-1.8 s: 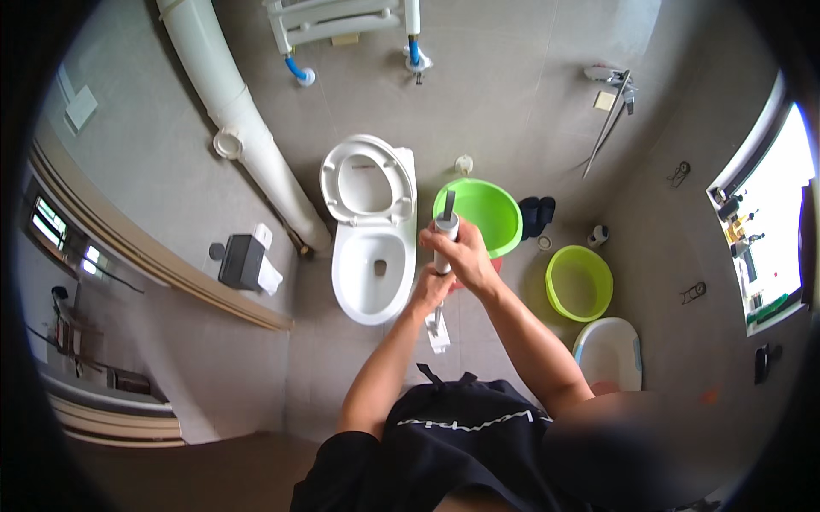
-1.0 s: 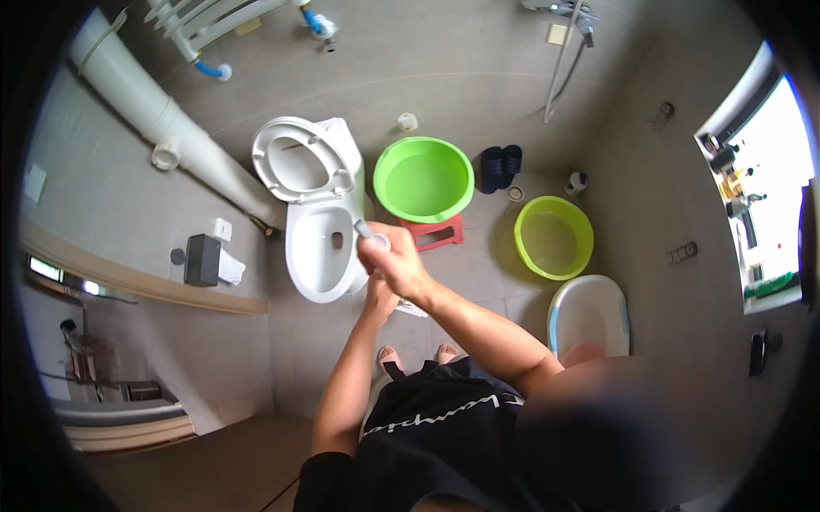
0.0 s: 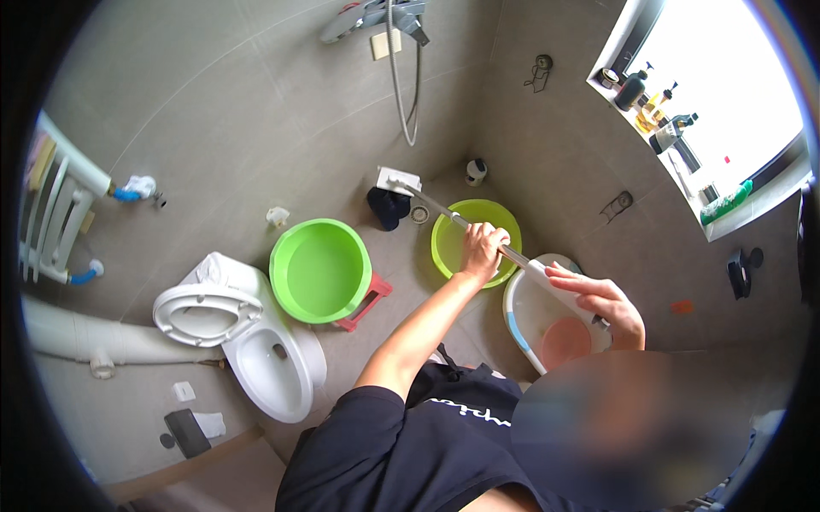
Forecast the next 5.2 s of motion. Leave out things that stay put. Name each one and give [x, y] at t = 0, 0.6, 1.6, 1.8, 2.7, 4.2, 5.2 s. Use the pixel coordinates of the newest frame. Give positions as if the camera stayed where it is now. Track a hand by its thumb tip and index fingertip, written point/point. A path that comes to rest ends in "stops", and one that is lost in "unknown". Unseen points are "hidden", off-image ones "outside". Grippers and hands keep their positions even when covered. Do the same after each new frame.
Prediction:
long-handled white flat mop: [461, 223] [488, 186] [483, 183] [479, 180] [503, 171] [527, 162] [527, 170]
left hand: [504, 242]/[505, 240] [509, 227]/[507, 224] [497, 229]/[497, 223] [492, 224]/[494, 222] [531, 228]/[531, 222] [547, 214]/[541, 210] [542, 226]/[544, 223]
right hand: [584, 304]/[559, 284] [559, 282]/[555, 252] [520, 243]/[522, 230] [511, 234]/[513, 223] [546, 243]/[548, 234] [574, 263]/[578, 241] [561, 289]/[568, 272]

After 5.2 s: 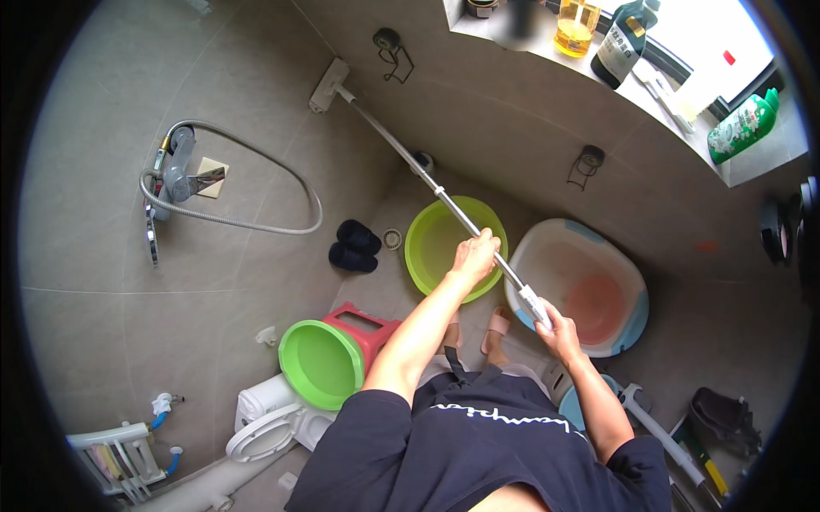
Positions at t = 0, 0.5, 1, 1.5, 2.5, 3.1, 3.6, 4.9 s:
long-handled white flat mop: [443, 196] [445, 202] [436, 211] [428, 206] [406, 221] [399, 231] [406, 241] [366, 353]
left hand: [491, 256]/[492, 251] [490, 258]/[490, 255] [475, 260]/[476, 257] [460, 253]/[463, 244] [434, 256]/[436, 249] [445, 269]/[444, 257] [468, 277]/[464, 267] [446, 364]/[431, 362]
right hand: [537, 325]/[542, 300] [534, 326]/[538, 301] [515, 320]/[519, 296] [487, 297]/[491, 274] [443, 272]/[445, 263] [450, 284]/[452, 268] [506, 323]/[501, 299] [504, 446]/[501, 418]

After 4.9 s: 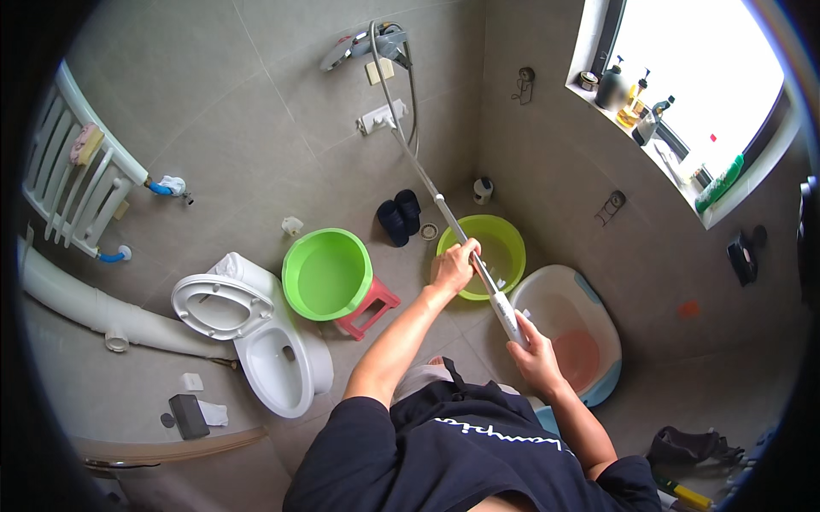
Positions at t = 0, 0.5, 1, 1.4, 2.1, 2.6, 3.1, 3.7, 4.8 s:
long-handled white flat mop: [442, 205] [440, 209] [426, 238] [410, 252] [420, 236] [427, 221] [400, 226] [396, 232] [426, 243]
left hand: [482, 262]/[473, 253] [476, 265]/[467, 257] [464, 288]/[460, 281] [447, 294]/[444, 286] [466, 270]/[464, 264] [466, 251]/[466, 247] [433, 252]/[435, 247] [425, 256]/[423, 254] [459, 271]/[456, 262]
right hand: [511, 346]/[516, 316] [504, 349]/[509, 317] [498, 356]/[499, 328] [489, 345]/[488, 320] [524, 314]/[516, 290] [535, 273]/[521, 259] [492, 254]/[481, 245] [457, 250]/[454, 245] [485, 257]/[481, 252]

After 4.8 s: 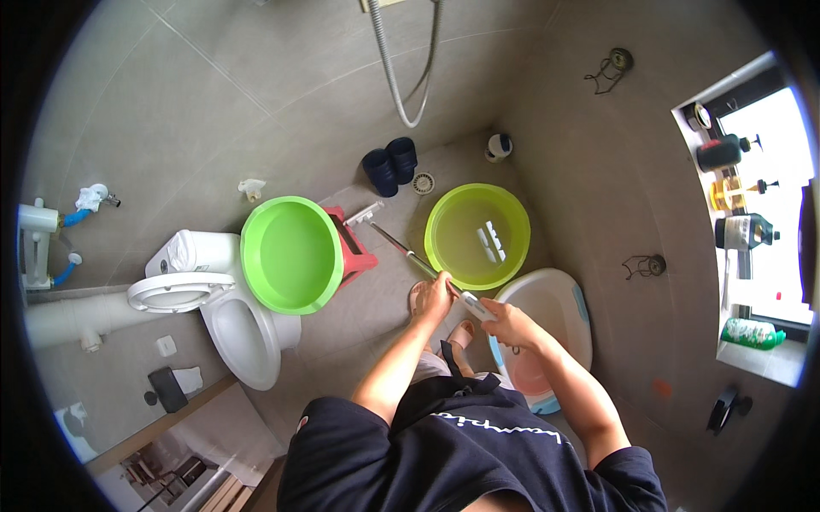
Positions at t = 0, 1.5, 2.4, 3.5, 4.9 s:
long-handled white flat mop: [416, 259] [531, 199] [524, 191] [523, 176] [540, 193]
small white container with dark blue top: [498, 147] [498, 147] [479, 139] [450, 147] [450, 147]
left hand: [450, 291]/[449, 279] [513, 269]/[517, 245] [494, 259]/[490, 241] [472, 263]/[469, 246] [539, 243]/[544, 225]
right hand: [486, 326]/[482, 303] [532, 223]/[529, 227] [520, 237]/[519, 234] [547, 204]/[545, 210] [550, 240]/[542, 235]

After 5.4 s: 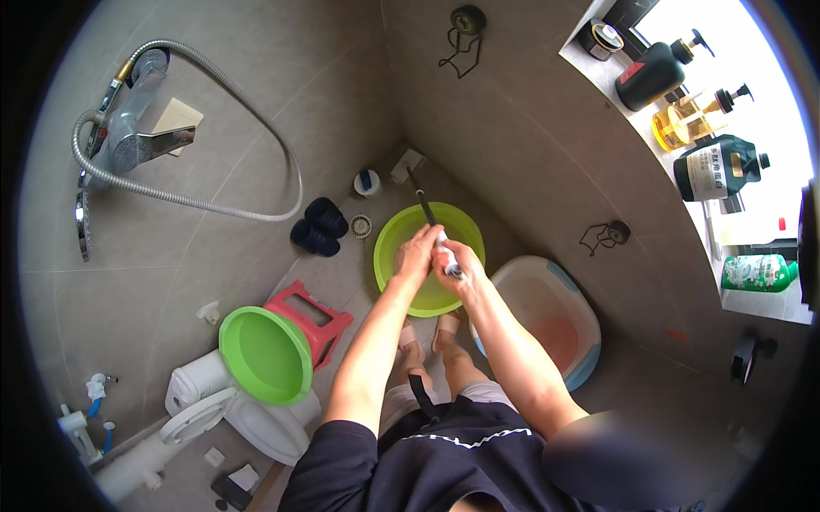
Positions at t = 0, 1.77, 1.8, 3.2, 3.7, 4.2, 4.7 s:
long-handled white flat mop: [425, 205] [461, 224] [460, 224] [443, 266] [477, 320] [448, 286] [413, 260]
left hand: [434, 248]/[441, 228] [485, 270]/[487, 257] [487, 272]/[488, 258] [495, 354]/[483, 345] [513, 392]/[504, 381] [479, 357]/[471, 350] [470, 322]/[460, 306]
right hand: [445, 239]/[440, 245] [501, 270]/[488, 276] [503, 271]/[489, 277] [483, 428]/[497, 394] [498, 463]/[514, 439] [460, 433]/[479, 403] [437, 429]/[442, 396]

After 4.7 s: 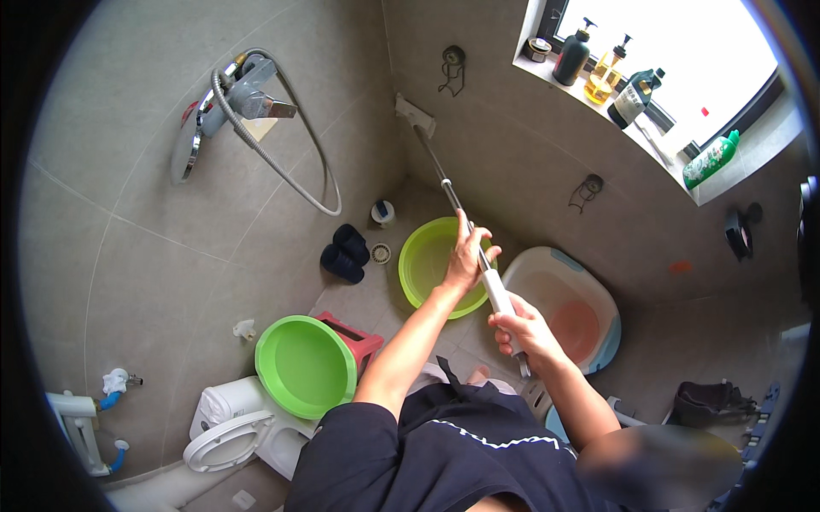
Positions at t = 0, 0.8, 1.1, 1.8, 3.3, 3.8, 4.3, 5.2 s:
long-handled white flat mop: [450, 192] [488, 199] [479, 194] [470, 193] [472, 210] [476, 188] [454, 125] [372, 85]
left hand: [498, 249]/[487, 237] [550, 272]/[531, 249] [533, 262]/[516, 242] [520, 268]/[508, 257] [518, 286]/[510, 274] [542, 255]/[523, 242] [529, 145]/[504, 145] [336, 41]/[327, 53]
right hand: [498, 319]/[493, 298] [554, 368]/[555, 327] [536, 350]/[541, 314] [526, 343]/[531, 304] [526, 351]/[533, 314] [551, 322]/[558, 284] [573, 156]/[519, 165] [362, 77]/[350, 90]

